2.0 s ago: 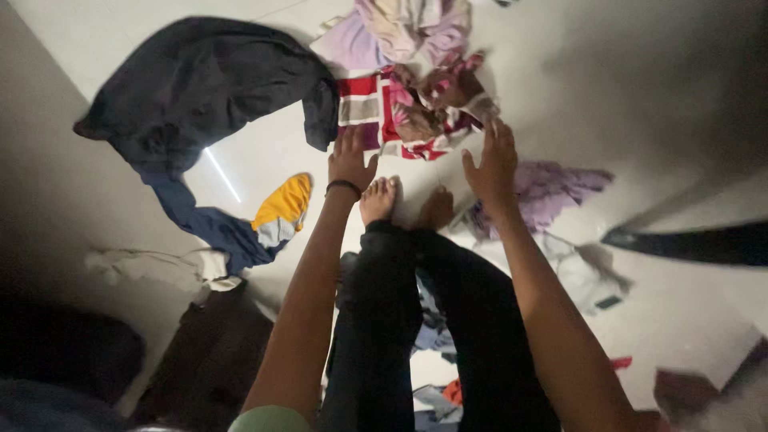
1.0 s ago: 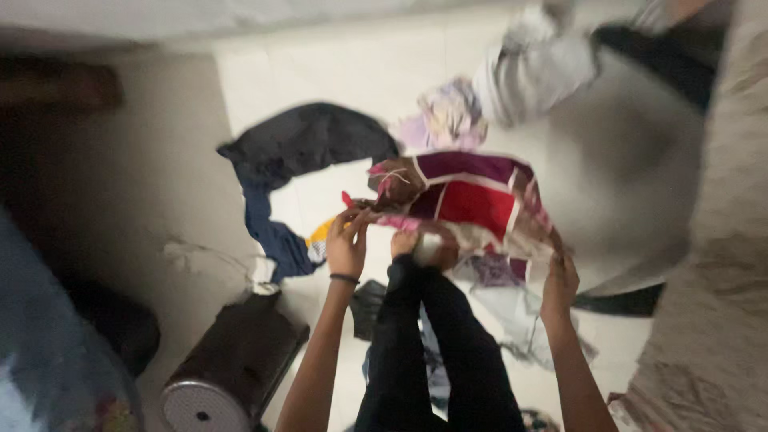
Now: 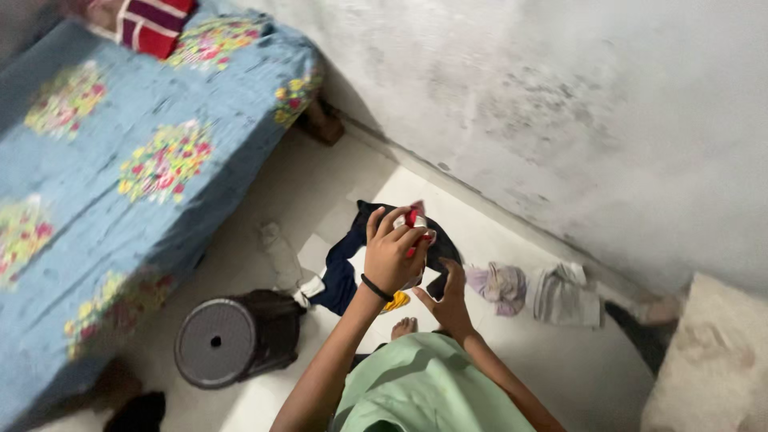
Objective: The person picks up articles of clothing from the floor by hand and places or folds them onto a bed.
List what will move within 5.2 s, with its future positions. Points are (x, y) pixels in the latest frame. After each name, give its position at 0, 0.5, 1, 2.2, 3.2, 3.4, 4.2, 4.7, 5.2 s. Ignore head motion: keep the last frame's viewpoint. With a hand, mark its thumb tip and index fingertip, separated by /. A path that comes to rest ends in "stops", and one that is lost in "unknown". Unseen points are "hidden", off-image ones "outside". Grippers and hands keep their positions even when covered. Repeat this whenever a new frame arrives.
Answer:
red, purple and brown patterned pillowcase: (415, 228) (375, 257) (356, 291) (279, 367) (209, 270) (195, 266) (164, 266) (134, 229) (129, 184)
left hand: (426, 237)/(430, 232) (330, 247)/(322, 238) (294, 338)/(284, 332) outside (134, 360)/(133, 361) (117, 350)/(126, 350) (52, 331)/(58, 331) (2, 298)/(16, 295) (38, 248)/(33, 247)
right hand: (415, 290)/(443, 258) (399, 242)/(394, 238) (405, 224)/(393, 223) (294, 262)/(296, 256) (210, 180)/(202, 189) (192, 191)/(182, 190) (152, 206)/(145, 196) (164, 153)/(152, 157) (89, 101)/(78, 87)

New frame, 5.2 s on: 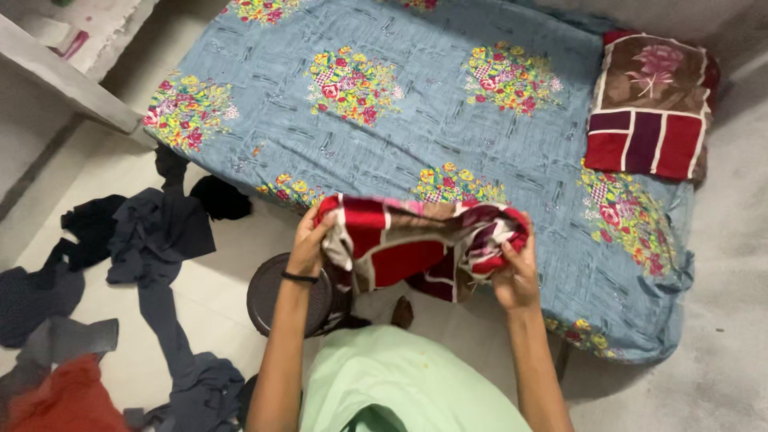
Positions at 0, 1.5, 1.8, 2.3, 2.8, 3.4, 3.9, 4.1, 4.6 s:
red, purple and brown patterned pillowcase: (420, 244) (415, 29) (411, 63) stops
left hand: (331, 217)/(333, 201) outside (363, 41)/(350, 19) (360, 132)/(349, 108) (358, 112)/(337, 83) (334, 208)/(298, 193) (335, 256)/(303, 244) (322, 291)/(291, 283) (309, 391)/(272, 402)
right hand: (504, 242)/(520, 211) outside (440, 76)/(451, 56) (405, 133)/(417, 109) (416, 134)/(424, 99) (402, 191)/(396, 157) (382, 242)/(364, 213) (374, 269)/(353, 243) (361, 326)/(332, 309)

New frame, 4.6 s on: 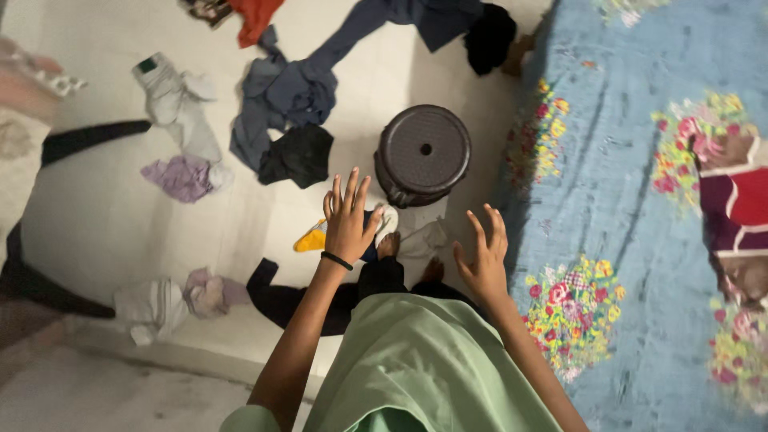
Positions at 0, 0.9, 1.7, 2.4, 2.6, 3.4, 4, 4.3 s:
cream fringed cloth: (415, 238) (415, 238) (415, 238) (420, 245) (406, 244) (443, 244) (524, 279) (614, 290)
left hand: (382, 210)/(366, 177) (374, 304)/(348, 284) (383, 280)/(372, 261) (401, 263)/(400, 247) (397, 272)/(390, 256) (374, 284)/(381, 263) (400, 232)/(402, 229) (504, 210)/(501, 219)
right hand: (455, 246)/(470, 213) (445, 290)/(440, 264) (435, 278)/(438, 255) (434, 245)/(438, 247) (429, 237)/(427, 243) (523, 258)/(520, 260) (713, 313)/(700, 311) outside

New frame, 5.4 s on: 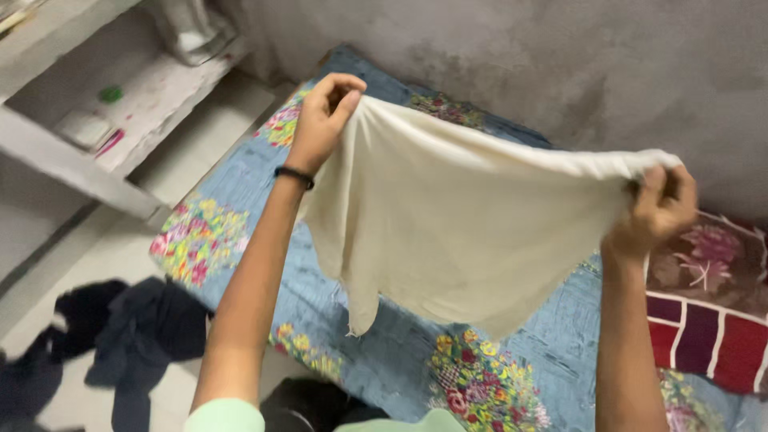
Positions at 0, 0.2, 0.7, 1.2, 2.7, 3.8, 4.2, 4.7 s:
cream fringed cloth: (462, 216) (445, 184) (417, 210) stops
left hand: (359, 92)/(362, 88) (395, 64)/(399, 58) (386, 222)/(383, 196) (390, 280)/(383, 249) outside outside outside outside
right hand: (657, 168)/(654, 164) (595, 110)/(596, 108) (466, 245)/(480, 222) (436, 289)/(450, 261) outside/(336, 416) outside outside outside

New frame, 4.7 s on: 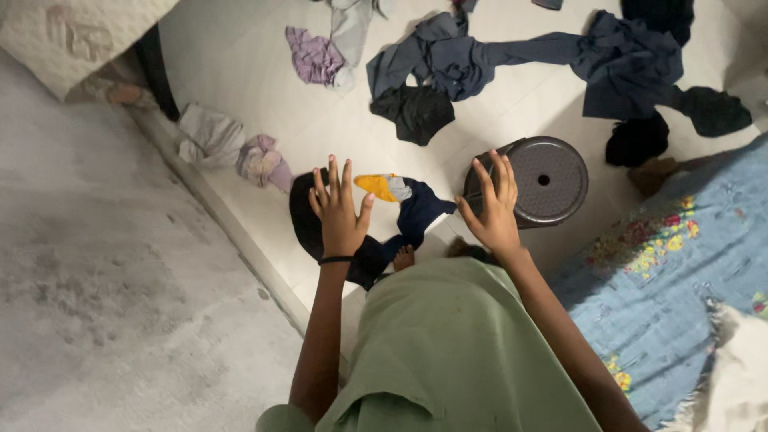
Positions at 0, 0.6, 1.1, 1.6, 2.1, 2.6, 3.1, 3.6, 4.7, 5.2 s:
left hand: (372, 193)/(347, 161) (369, 141)/(344, 108) (392, 75)/(373, 37) (385, 34)/outside outside outside outside outside (317, 28)/(333, 22) outside
right hand: (457, 199)/(475, 160) (434, 121)/(449, 77) (428, 79)/(442, 35) (445, 59)/(470, 17) (413, 33)/outside (420, 44)/(454, 18) (439, 35)/(472, 11) (440, 8)/outside (323, 89)/(332, 106) (319, 94)/(318, 98)

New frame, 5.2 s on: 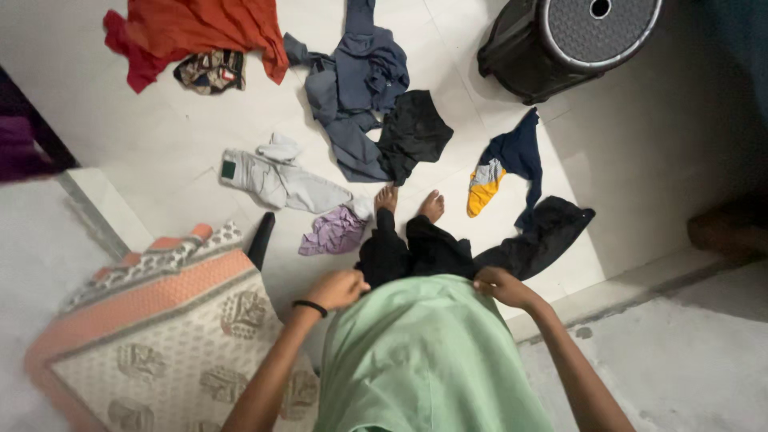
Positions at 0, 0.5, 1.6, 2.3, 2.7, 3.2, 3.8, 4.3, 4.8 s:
black shorts: (414, 133) (414, 133) (413, 143) (429, 161) (462, 184) (518, 225) (572, 172) (740, 105) outside
left hand: (364, 287)/(359, 289) (409, 172)/(407, 174) (397, 137)/(396, 131) (395, 189)/(385, 179) (413, 190)/(405, 181) (459, 185)/(443, 177) (485, 134)/(493, 116) outside outside
right hand: (476, 288)/(475, 287) (445, 200)/(451, 194) (433, 152)/(439, 147) (466, 185)/(468, 175) (519, 212)/(528, 200) (584, 243)/(611, 225) (677, 215)/(686, 207) outside outside

